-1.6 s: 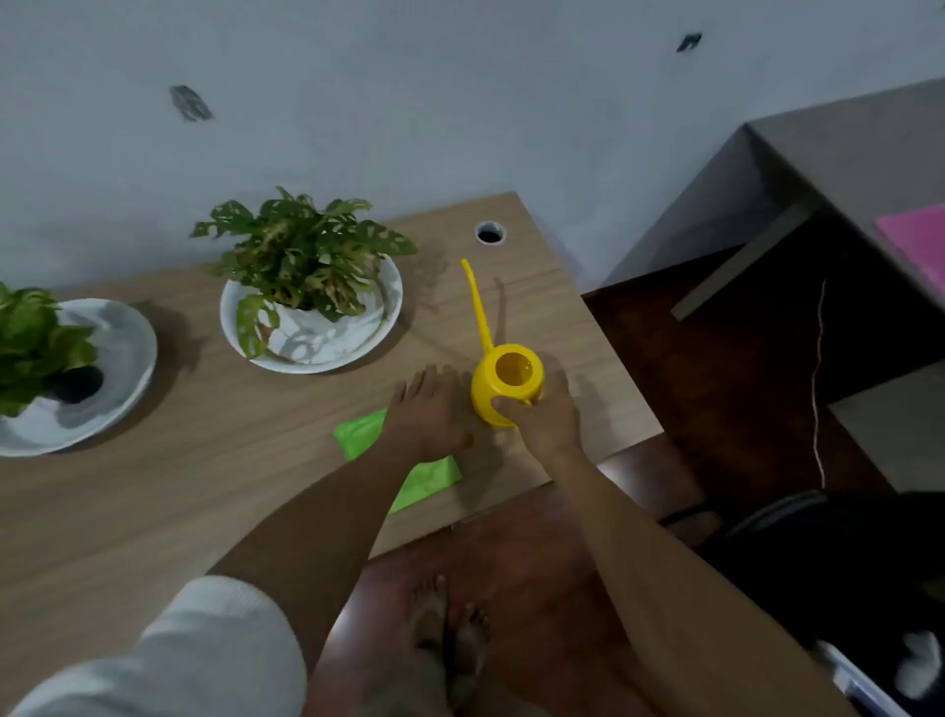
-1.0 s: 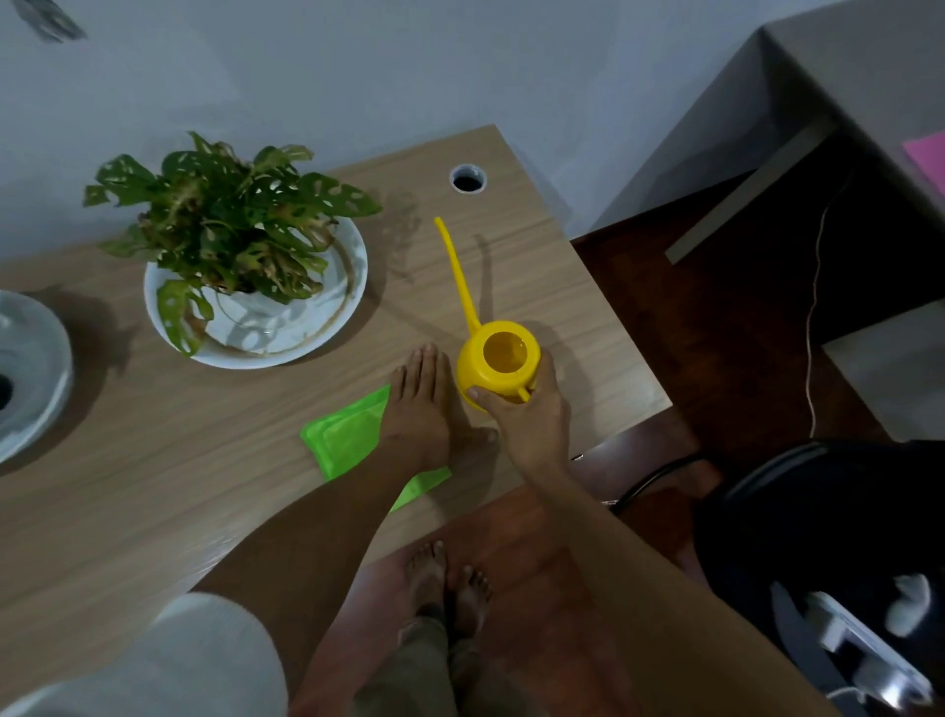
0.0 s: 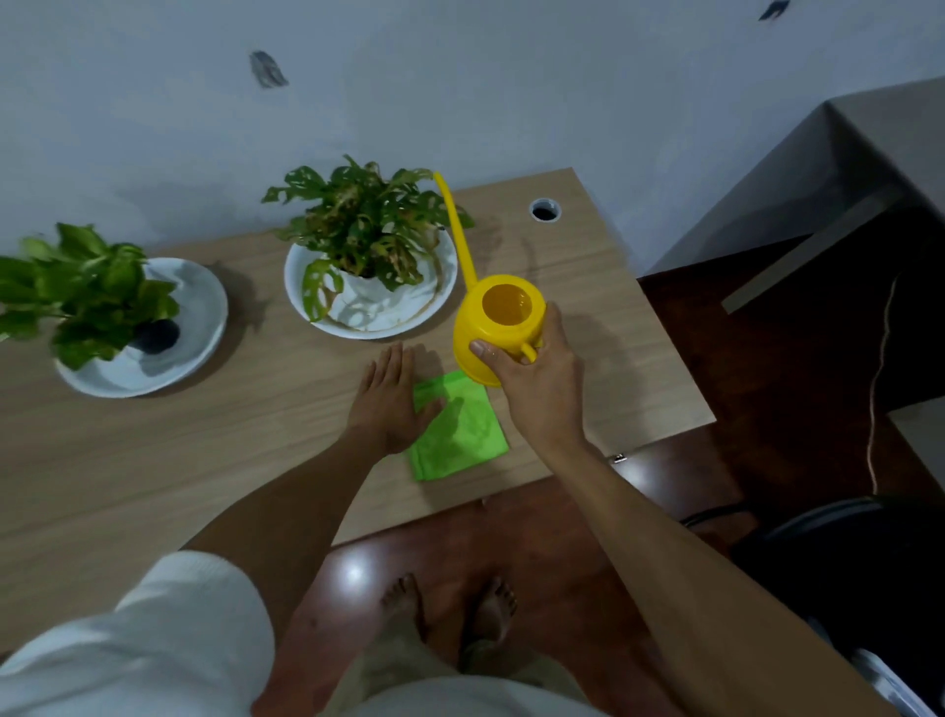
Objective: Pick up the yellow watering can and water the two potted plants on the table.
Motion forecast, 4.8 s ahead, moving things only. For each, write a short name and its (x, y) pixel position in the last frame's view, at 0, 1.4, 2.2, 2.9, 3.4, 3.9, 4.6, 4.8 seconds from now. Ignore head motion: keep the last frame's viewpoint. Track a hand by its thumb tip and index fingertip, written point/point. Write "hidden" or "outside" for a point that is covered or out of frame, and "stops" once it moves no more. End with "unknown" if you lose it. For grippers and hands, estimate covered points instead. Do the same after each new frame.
yellow watering can: (498, 327) (353, 289) (332, 302) (367, 317) (374, 289) (363, 304) (381, 275) (368, 270)
left hand: (445, 396)/(405, 346) (356, 421)/(332, 376) stops
right hand: (473, 339)/(527, 304) (313, 249)/(376, 251) (307, 270)/(346, 287) (333, 284)/(391, 299) (325, 250)/(413, 259) (308, 271)/(403, 271) (344, 243)/(416, 249) (322, 233)/(406, 238)

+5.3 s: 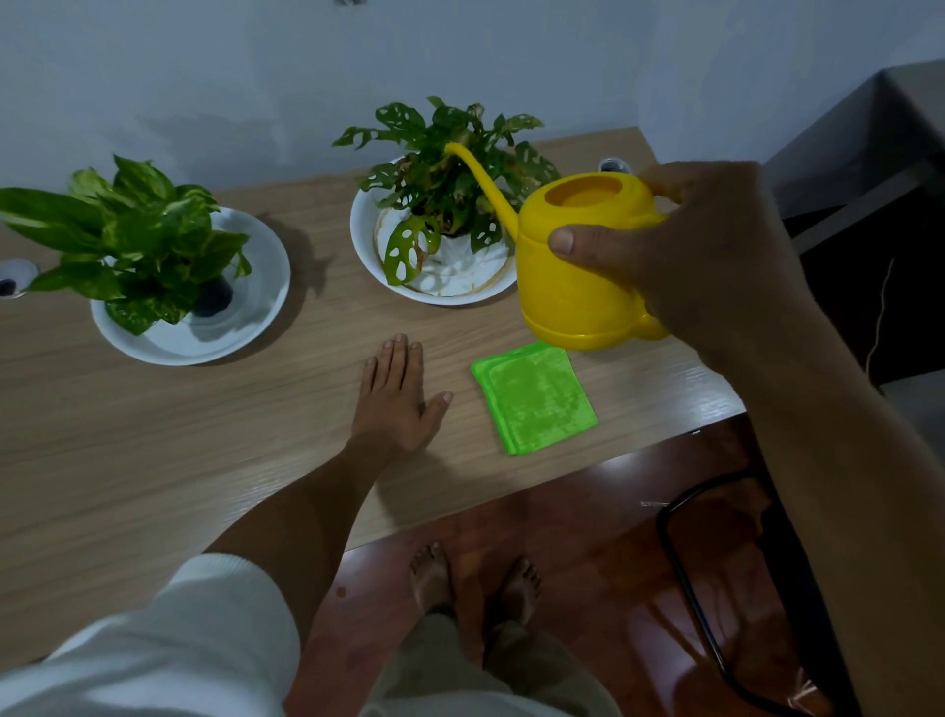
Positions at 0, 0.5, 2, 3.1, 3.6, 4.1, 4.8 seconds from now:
yellow watering can: (585, 260) (622, 248) (555, 293) (98, 354) (114, 343) (76, 387) (147, 366)
left hand: (442, 392)/(411, 345) (444, 392)/(411, 345) (375, 414)/(335, 371) (226, 454)/(181, 413) stops
right hand: (552, 214)/(606, 214) (586, 209)/(643, 210) (525, 267)/(563, 240) (10, 331)/(122, 304) (2, 320)/(186, 306) (6, 367)/(85, 347) (30, 346)/(169, 301)

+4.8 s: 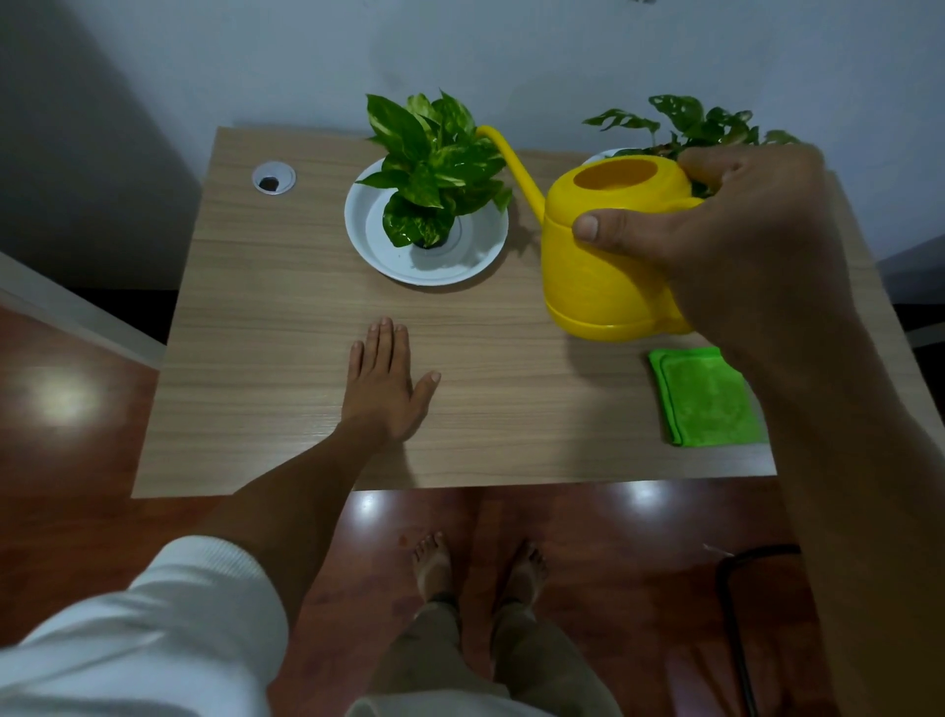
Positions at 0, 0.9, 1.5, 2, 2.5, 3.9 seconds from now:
yellow watering can: (616, 247) (588, 216) (623, 263) (603, 241) (615, 247) (897, 366)
left hand: (432, 369)/(397, 326) (432, 370)/(396, 326) (434, 370)/(395, 326) (475, 378)/(423, 330) (494, 383)/(442, 330) (846, 415)/(790, 348)
right hand: (585, 204)/(623, 202) (550, 174)/(638, 150) (593, 226)/(671, 210) (589, 205)/(655, 208) (619, 240)/(649, 214) (920, 383)/outside

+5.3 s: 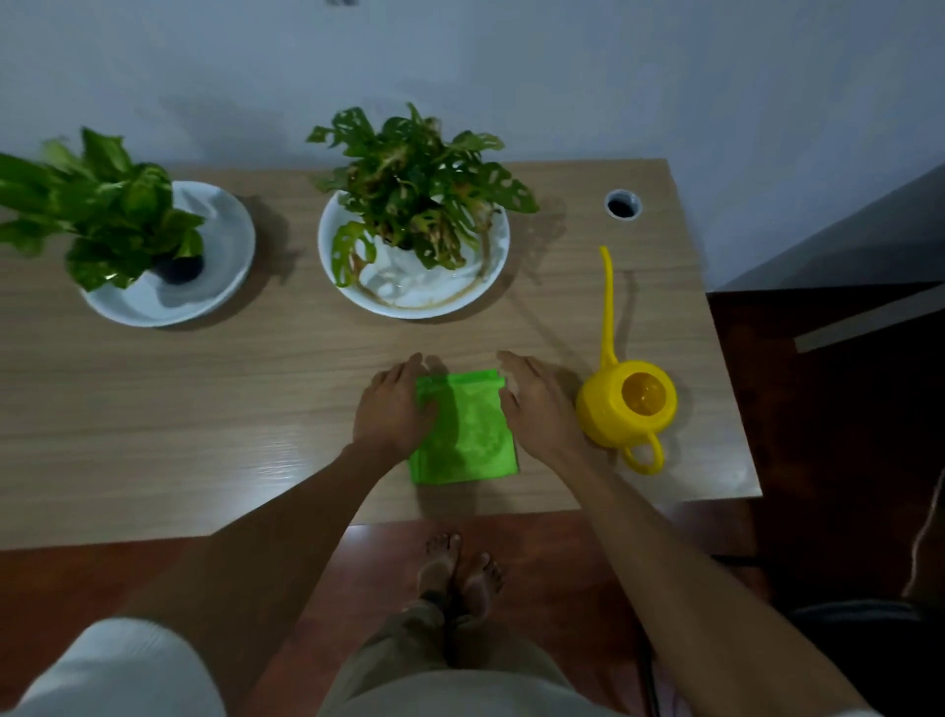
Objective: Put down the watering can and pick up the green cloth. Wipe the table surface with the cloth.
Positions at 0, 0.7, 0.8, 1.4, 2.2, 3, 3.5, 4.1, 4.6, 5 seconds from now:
green cloth: (462, 427) (444, 413) (428, 403) (336, 394) (359, 348) (292, 279) (290, 264) (287, 260) (285, 242) (283, 272)
left hand: (432, 403)/(415, 362) (408, 397)/(409, 388) (388, 388)/(396, 384) (278, 352)/(290, 357) (172, 377)/(99, 347) stops
right hand: (506, 394)/(503, 355) (468, 378)/(467, 369) (455, 374)/(450, 370) (369, 373)/(364, 358) (313, 345)/(368, 327) (268, 296)/(282, 264) (264, 278)/(283, 247) (267, 277)/(281, 247) (259, 257)/(273, 226) (256, 289)/(265, 259)

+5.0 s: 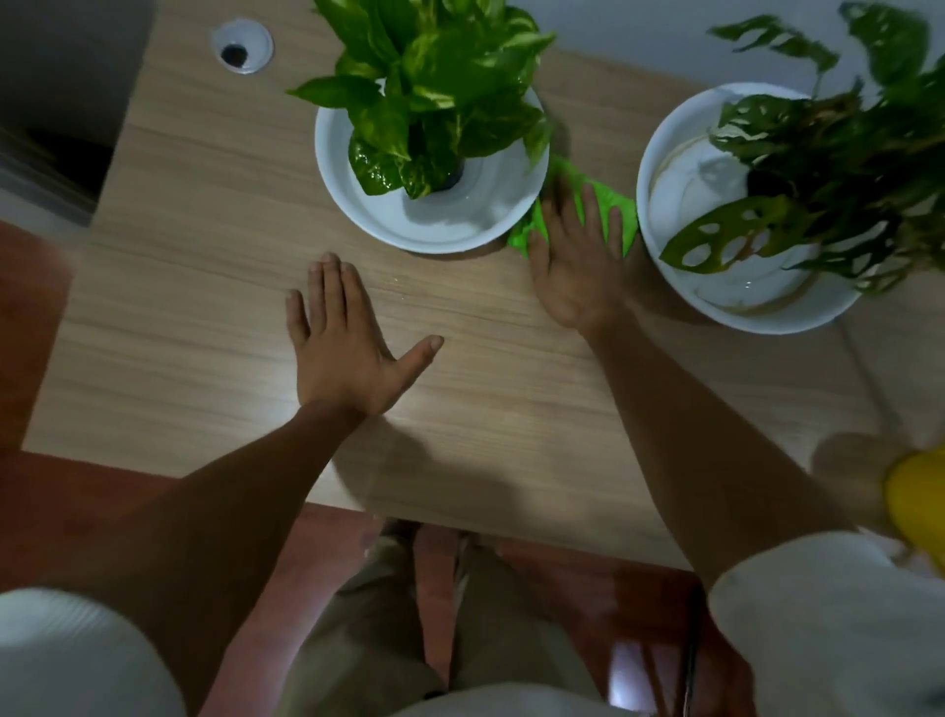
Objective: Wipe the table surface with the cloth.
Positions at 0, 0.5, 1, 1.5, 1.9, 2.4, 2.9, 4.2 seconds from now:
green cloth: (574, 214) (461, 310) (550, 299) (330, 263) (304, 219) (480, 290) (485, 306) (328, 279)
left hand: (436, 332)/(339, 266) (340, 348)/(278, 272) (266, 323)/(220, 254) (221, 313)/(210, 257) (221, 312)/(209, 256) (206, 306)/(194, 252) (222, 315)/(212, 260) (175, 326)/(151, 269)
right hand: (540, 231)/(550, 187) (417, 319)/(449, 275) (514, 305)/(548, 268) (285, 282)/(308, 232) (271, 245)/(283, 197) (443, 309)/(455, 259) (443, 315)/(476, 272) (289, 307)/(298, 254)

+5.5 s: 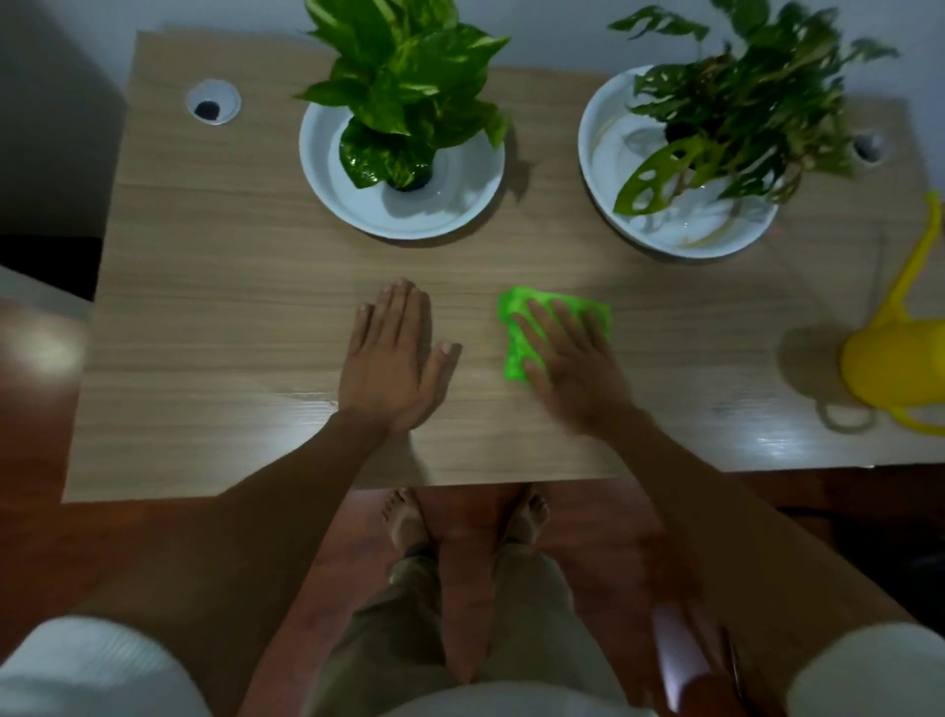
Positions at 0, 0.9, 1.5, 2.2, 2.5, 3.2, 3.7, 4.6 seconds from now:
green cloth: (554, 333) (734, 306) (767, 280) (791, 300) (812, 276) (635, 344) (648, 341) (404, 403)
left hand: (443, 340)/(411, 292) (629, 358)/(584, 308) (677, 338)/(654, 290) (675, 339)/(651, 289) (675, 340)/(655, 289) (541, 377)/(518, 324) (404, 401)/(373, 350) (284, 400)/(245, 355)
right hand: (528, 362)/(521, 317) (709, 325)/(701, 286) (741, 286)/(750, 254) (767, 307)/(785, 280) (782, 280)/(799, 255) (601, 363)/(613, 318) (612, 351)/(628, 312) (392, 444)/(367, 398)

